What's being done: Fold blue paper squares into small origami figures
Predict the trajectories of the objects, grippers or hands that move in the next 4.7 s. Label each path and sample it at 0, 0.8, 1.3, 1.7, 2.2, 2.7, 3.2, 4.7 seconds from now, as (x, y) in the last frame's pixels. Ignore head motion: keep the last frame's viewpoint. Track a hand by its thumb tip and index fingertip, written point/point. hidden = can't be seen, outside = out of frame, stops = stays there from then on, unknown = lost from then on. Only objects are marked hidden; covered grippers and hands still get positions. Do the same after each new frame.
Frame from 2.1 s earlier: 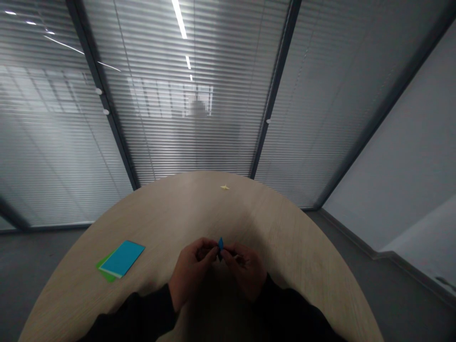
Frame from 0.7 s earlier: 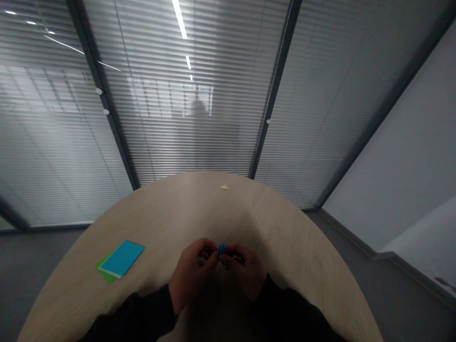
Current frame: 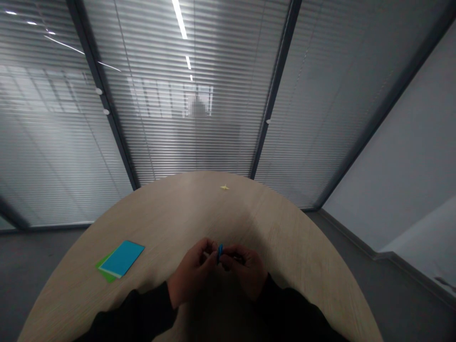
small folded blue paper: (220, 252) (225, 251) (223, 255) (222, 258) (222, 264) (220, 257) (220, 252) (222, 251)
left hand: (219, 253)/(219, 256) (217, 257)/(221, 258) (222, 258)/(221, 263) (221, 261)/(220, 269) (222, 261)/(221, 271) (220, 254)/(219, 261) (221, 252)/(223, 255) (224, 253)/(220, 258)
right hand: (220, 257)/(218, 257) (221, 258)/(223, 257) (221, 260)/(225, 260) (220, 269)/(226, 263) (222, 273)/(226, 266) (220, 264)/(224, 260) (220, 253)/(221, 257) (222, 254)/(223, 253)

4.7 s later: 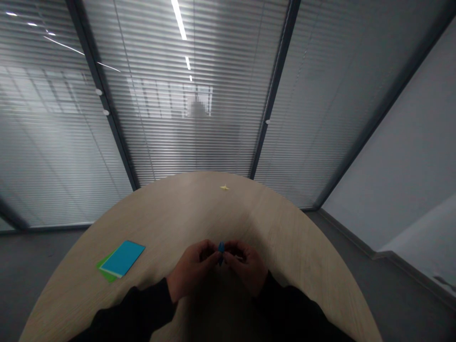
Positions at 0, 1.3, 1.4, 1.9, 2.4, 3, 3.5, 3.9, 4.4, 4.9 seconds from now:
small folded blue paper: (222, 251) (223, 254) (222, 254) (222, 256) (222, 260) (220, 263) (222, 252) stops
left hand: (224, 253)/(220, 257) (224, 255)/(222, 261) (223, 255)/(222, 261) (224, 256)/(221, 259) (223, 254)/(220, 259) (222, 249)/(219, 256) (224, 253)/(221, 259) (220, 248)/(218, 258) stops
right hand: (222, 254)/(223, 253) (223, 254)/(224, 258) (223, 254)/(224, 258) (224, 252)/(225, 257) (224, 256)/(225, 261) (221, 257)/(221, 261) (224, 255)/(224, 259) (224, 264)/(219, 255) (220, 270)/(216, 254) (219, 270)/(218, 254)

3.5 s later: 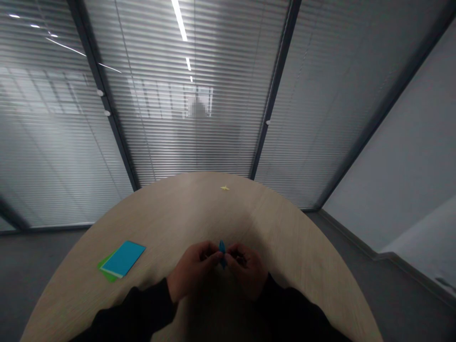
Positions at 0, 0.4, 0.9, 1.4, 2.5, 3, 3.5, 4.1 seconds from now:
left hand: (224, 254)/(221, 260) (220, 249)/(218, 259) (219, 246)/(217, 259) (219, 248)/(217, 258) (222, 256)/(220, 264) (223, 262)/(223, 266) (223, 260)/(221, 265) (220, 255)/(218, 260)
right hand: (224, 255)/(225, 260) (225, 265)/(220, 256) (221, 271)/(217, 255) (219, 271)/(218, 255) (223, 257)/(224, 259) (225, 258)/(225, 257) (225, 257)/(226, 258) (222, 258)/(221, 256)

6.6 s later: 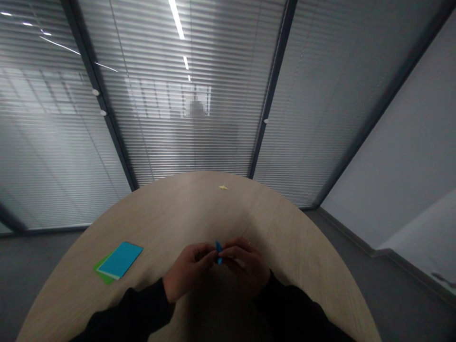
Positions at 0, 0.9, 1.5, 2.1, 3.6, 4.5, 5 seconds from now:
left hand: (219, 252)/(220, 262) (220, 255)/(223, 259) (219, 252)/(222, 254) (220, 253)/(220, 255) (219, 252)/(219, 253) (218, 249)/(216, 250) (220, 250)/(224, 250)

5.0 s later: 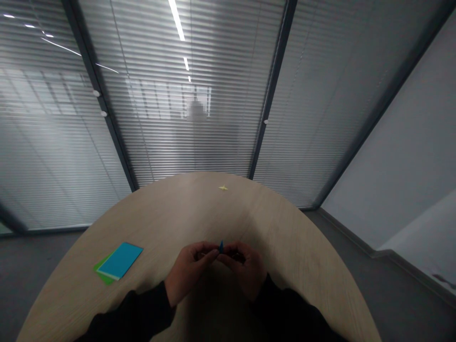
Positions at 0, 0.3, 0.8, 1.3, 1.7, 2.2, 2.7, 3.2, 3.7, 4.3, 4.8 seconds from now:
left hand: (220, 251)/(224, 251) (220, 252)/(223, 251) (220, 255)/(221, 256) (220, 254)/(219, 258) (219, 255)/(219, 255) (217, 255)/(218, 258) (215, 255)/(217, 259) (216, 256)/(217, 260) (218, 253)/(217, 250) (219, 251)/(220, 254) (220, 252)/(219, 256)

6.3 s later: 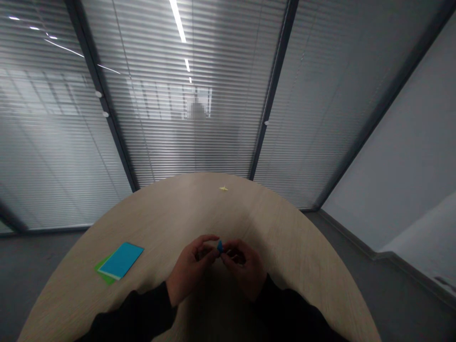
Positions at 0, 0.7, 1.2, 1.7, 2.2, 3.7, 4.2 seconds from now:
left hand: (220, 251)/(219, 240) (220, 253)/(221, 253) (219, 253)/(219, 253) (221, 255)/(217, 253) (220, 255)/(218, 247) (220, 255)/(221, 250) (221, 252)/(221, 253)

